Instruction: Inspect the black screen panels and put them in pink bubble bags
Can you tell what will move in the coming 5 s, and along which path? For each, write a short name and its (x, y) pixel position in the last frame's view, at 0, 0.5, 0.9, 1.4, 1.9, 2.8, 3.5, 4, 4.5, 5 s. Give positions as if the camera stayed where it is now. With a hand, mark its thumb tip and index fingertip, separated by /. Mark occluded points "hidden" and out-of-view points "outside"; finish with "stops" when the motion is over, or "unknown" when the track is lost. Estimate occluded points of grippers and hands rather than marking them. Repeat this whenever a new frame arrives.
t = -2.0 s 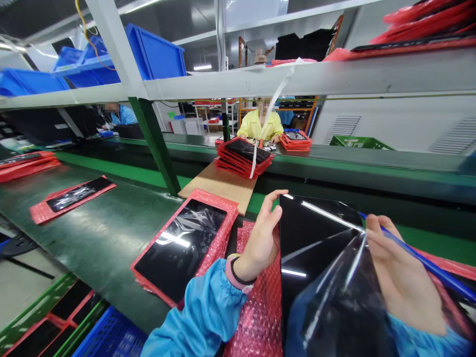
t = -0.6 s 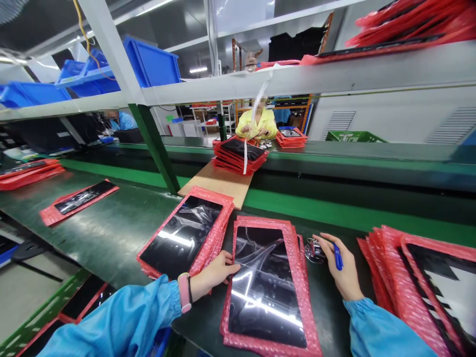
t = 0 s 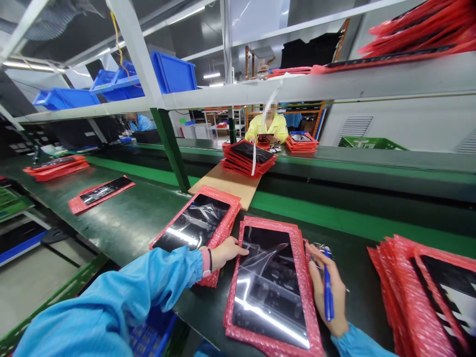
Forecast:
black screen panel: (269, 284) (241, 251) (188, 230) (189, 227) stops
black screen panel: hidden (279, 267) (279, 267) (279, 267) (282, 257) (289, 236) (320, 211) (326, 199) (326, 193) (265, 161)
blue pen: (328, 288) (328, 290) (326, 294) (331, 299) (323, 295) (395, 306) (419, 251) (397, 255) (415, 266) (336, 243)
pink bubble bag: (272, 286) (244, 251) (193, 232) (192, 227) stops
left hand: (252, 252)/(244, 247) (233, 224)/(233, 211) (187, 209)/(191, 201) (232, 243)/(234, 229) unknown
right hand: (313, 261)/(315, 248) (309, 263)/(308, 251) (304, 267)/(299, 260) (289, 275)/(303, 293) (288, 278)/(304, 295) (366, 263)/(354, 253) (391, 219)/(337, 220) (366, 229)/(341, 203) (382, 239)/(346, 223) (299, 221)/(318, 193)

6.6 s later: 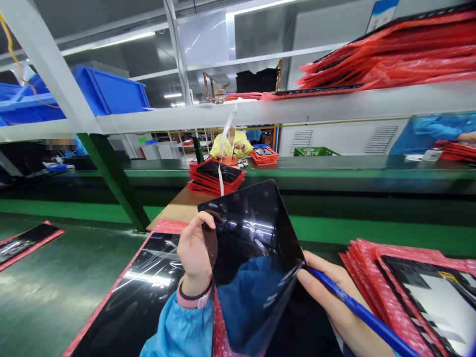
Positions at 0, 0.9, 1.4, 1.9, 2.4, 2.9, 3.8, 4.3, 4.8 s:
black screen panel: (253, 266) (263, 266) (297, 277) (305, 275) (290, 284) (290, 290) (267, 334) (257, 339) (259, 336)
blue pen: (361, 309) (336, 302) (395, 275) (364, 253) (355, 244) (354, 249) (301, 279) (314, 280) (323, 278)
pink bubble bag: (249, 332) (249, 332) (249, 332) (249, 332) (249, 332) (249, 332) (249, 332) (249, 332) outside
left hand: (196, 220)/(211, 230) (225, 241)/(235, 247) (251, 275)/(209, 230) (276, 293)/(256, 248) (238, 248)/(244, 217) (238, 227)/(239, 205) (221, 293)/(208, 269) (223, 318)/(218, 312) (234, 309)/(219, 309)
right hand: (295, 266)/(283, 258) (296, 283)/(299, 268) (337, 262)/(370, 277) (328, 242)/(349, 243) (334, 238)/(345, 237) (326, 236)/(339, 231) (278, 268)/(284, 259) (295, 268)/(297, 254) (307, 262)/(302, 259)

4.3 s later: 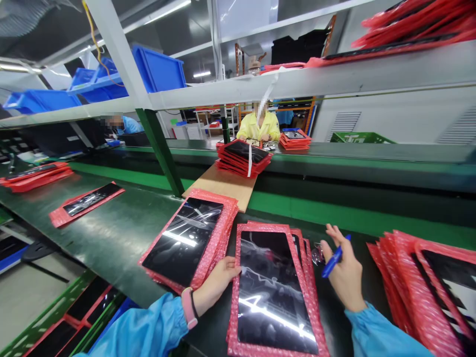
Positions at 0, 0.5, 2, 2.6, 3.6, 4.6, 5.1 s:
black screen panel: (272, 290) (275, 289) (185, 233) stops
black screen panel: hidden hidden (276, 283) (278, 281) (305, 237) (289, 187) (317, 223)
blue pen: (335, 257) (345, 259) (337, 310) (333, 307) (451, 313) (399, 255) (403, 263)
pink bubble bag: (274, 291) (285, 295) (187, 235) stops
left hand: (245, 268)/(241, 264) (255, 265)/(242, 262) (241, 258)/(241, 241) (250, 262)/(249, 250) (275, 219)/(268, 196) (268, 203)/(272, 196) (308, 262)/(334, 263)
right hand: (317, 244)/(321, 233) (331, 242)/(326, 240) (294, 291)/(312, 311) (294, 289)/(311, 308) (372, 248)/(346, 234) (358, 220)/(348, 199) (364, 235)/(326, 219)

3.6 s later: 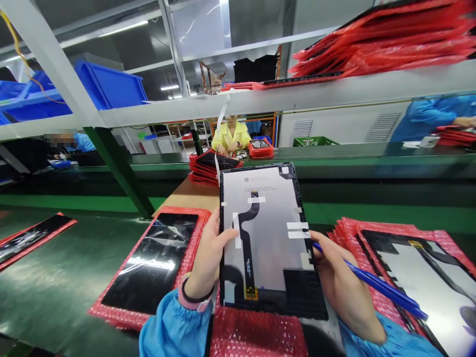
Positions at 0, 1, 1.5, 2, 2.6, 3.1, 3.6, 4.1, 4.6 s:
black screen panel: (269, 239) (251, 194) (279, 224) (292, 216) (247, 204) (235, 200) (245, 210) (245, 214) (251, 234)
blue pen: (370, 280) (332, 241) (337, 246) (343, 257) (314, 240) (302, 249) (319, 255) (361, 266) (328, 258)
left hand: (240, 227)/(233, 205) (233, 212)/(236, 205) (269, 263)/(289, 259) (231, 202)/(231, 209) (195, 202)/(196, 200) (180, 202)/(180, 200) unknown
right hand: (317, 238)/(299, 229) (303, 217)/(296, 199) (309, 228)/(285, 218) (324, 236)/(287, 224) (283, 220)/(287, 196) (267, 238)/(279, 201) (277, 232)/(277, 220) (303, 232)/(294, 247) (276, 230)/(271, 234)

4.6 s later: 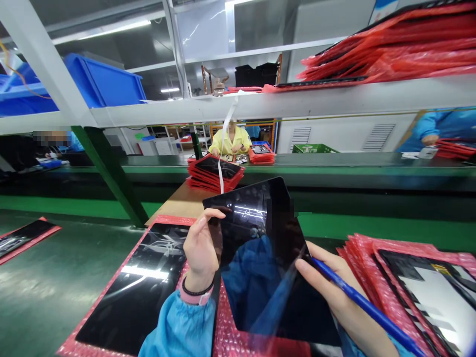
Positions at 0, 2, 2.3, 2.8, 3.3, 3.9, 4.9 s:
black screen panel: (260, 260) (301, 266) (290, 264) (287, 281) (284, 309) (276, 336) (254, 330)
blue pen: (364, 302) hidden (356, 247) (349, 241) (332, 263) (338, 287) (305, 355)
left hand: (203, 218)/(220, 216) (271, 284)/(251, 237) (246, 268)/(246, 221) (226, 223)/(235, 207) unknown

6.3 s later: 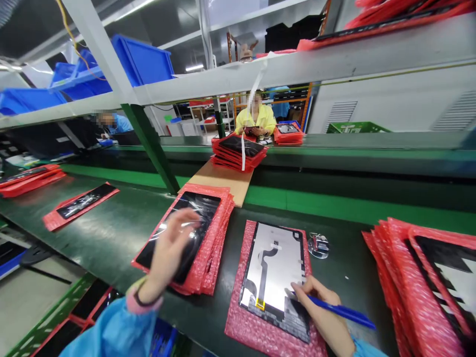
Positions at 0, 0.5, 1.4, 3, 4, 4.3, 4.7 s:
black screen panel: (275, 278) (275, 279) (280, 268) (313, 211) (277, 185) (272, 185) (270, 202)
blue pen: (338, 310) (325, 305) (378, 321) (406, 232) (362, 244) (351, 248) (399, 253)
left hand: (192, 226)/(191, 214) (250, 262)/(249, 245) (274, 249)/(271, 235) (311, 253)/(328, 226) (220, 177)/(222, 175) (214, 176)/(216, 174) (213, 177)/(214, 178)
right hand: (294, 283)/(306, 300) (289, 287)/(305, 304) (329, 268)/(315, 274) (361, 210)/(339, 212) unknown

